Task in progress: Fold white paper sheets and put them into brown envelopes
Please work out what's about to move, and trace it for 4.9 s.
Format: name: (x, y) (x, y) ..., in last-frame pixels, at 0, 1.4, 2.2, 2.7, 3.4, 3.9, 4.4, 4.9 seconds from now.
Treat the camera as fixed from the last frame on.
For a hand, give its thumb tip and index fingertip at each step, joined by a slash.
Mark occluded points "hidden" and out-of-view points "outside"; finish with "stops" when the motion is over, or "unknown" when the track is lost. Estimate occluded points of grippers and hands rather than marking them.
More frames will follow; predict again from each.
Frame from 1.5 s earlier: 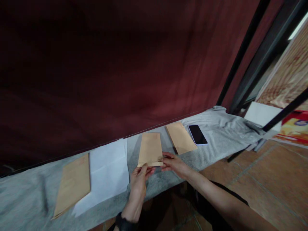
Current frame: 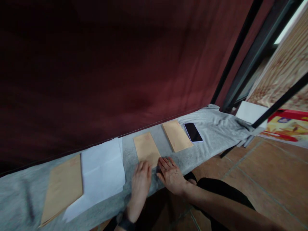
brown envelope: (147, 151) (147, 149) (148, 147) (152, 144) (153, 149) stops
left hand: (149, 168)/(150, 165) (152, 170)/(151, 160) (148, 159)/(142, 151) (152, 160)/(148, 156) (152, 161)/(148, 157) (148, 159)/(150, 154) (162, 143)/(159, 137) (160, 145)/(159, 139)
right hand: (157, 173)/(157, 162) (157, 173)/(156, 163) (158, 165)/(155, 158) (154, 160)/(152, 165) (160, 163)/(158, 154) (159, 166)/(158, 154) stops

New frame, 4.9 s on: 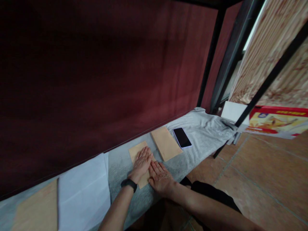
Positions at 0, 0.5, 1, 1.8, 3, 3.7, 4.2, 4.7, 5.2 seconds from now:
brown envelope: (142, 163) (143, 160) (143, 160) (141, 160) (143, 159) (152, 143) (165, 142) stops
left hand: (151, 156)/(150, 149) (156, 185)/(152, 171) (158, 194)/(153, 178) (155, 192)/(153, 177) (140, 178)/(133, 169) (147, 169)/(144, 164) (149, 170)/(148, 167) (157, 172)/(154, 165) (166, 159)/(163, 149)
right hand: (148, 179)/(149, 167) (157, 180)/(151, 172) (148, 178)/(146, 168) (145, 160)/(146, 151) (154, 170)/(158, 167) (164, 151)/(167, 153) (176, 148)/(177, 148) (178, 149)/(180, 147) (179, 150)/(179, 148)

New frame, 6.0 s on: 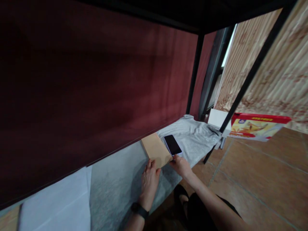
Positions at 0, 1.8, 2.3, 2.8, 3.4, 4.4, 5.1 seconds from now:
left hand: (157, 169)/(156, 161) (157, 167)/(152, 157) (155, 168)/(155, 159) (156, 167)/(154, 159) (157, 166)/(153, 153) (106, 214)/(90, 208) outside
right hand: (172, 163)/(173, 160) (173, 156)/(170, 158) (173, 165)/(170, 165) (171, 163)/(170, 163) (169, 158)/(168, 159) (137, 200)/(134, 186) (136, 200)/(133, 186)

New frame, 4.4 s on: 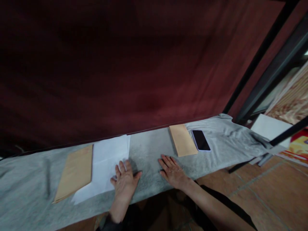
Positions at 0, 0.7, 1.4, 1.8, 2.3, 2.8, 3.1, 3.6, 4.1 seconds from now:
white paper sheet: (107, 167) (107, 167) (141, 162) (150, 155) (150, 155) (150, 154) (151, 155) stops
left hand: (138, 171)/(128, 162) (122, 179)/(123, 177) (164, 171)/(167, 168) (142, 162)/(140, 156) (139, 166)/(139, 157) (149, 160)/(149, 151) (150, 160)/(149, 151) stops
right hand: (161, 172)/(159, 161) (160, 172)/(159, 160) (162, 158)/(158, 155) (170, 156)/(166, 149) (165, 161)/(163, 153) (152, 168)/(153, 157) (154, 155)/(154, 148) (151, 145)/(151, 140) (148, 139)/(149, 134)

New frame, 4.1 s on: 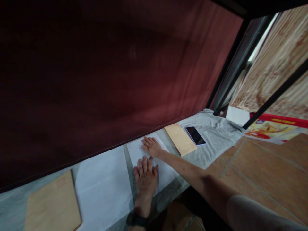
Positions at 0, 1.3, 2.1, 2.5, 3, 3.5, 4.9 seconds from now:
left hand: (155, 168)/(151, 159) (170, 184)/(176, 195) outside/(206, 230) (171, 199)/(175, 190) (153, 183)/(157, 182) (157, 178)/(150, 166) (152, 193)/(158, 181)
right hand: (144, 145)/(144, 140) (160, 165)/(160, 153) (160, 164)/(160, 153) (161, 164)/(160, 154) (161, 164)/(160, 153) (160, 175)/(159, 163) (174, 185)/(165, 167)

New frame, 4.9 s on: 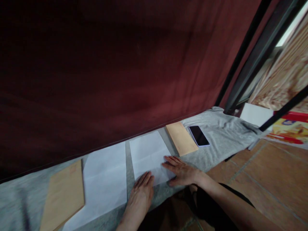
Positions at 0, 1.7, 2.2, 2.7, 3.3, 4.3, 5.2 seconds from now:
white paper sheet: (150, 158) (144, 155) (144, 154) (144, 159) (147, 155) stops
left hand: (147, 189)/(155, 178) (134, 166)/(133, 169) unknown
right hand: (170, 184)/(163, 165) (165, 155)/(164, 153) (163, 155)/(161, 156) (166, 162)/(166, 164) (166, 155)/(165, 156) (167, 152)/(167, 148) (151, 160)/(150, 149)

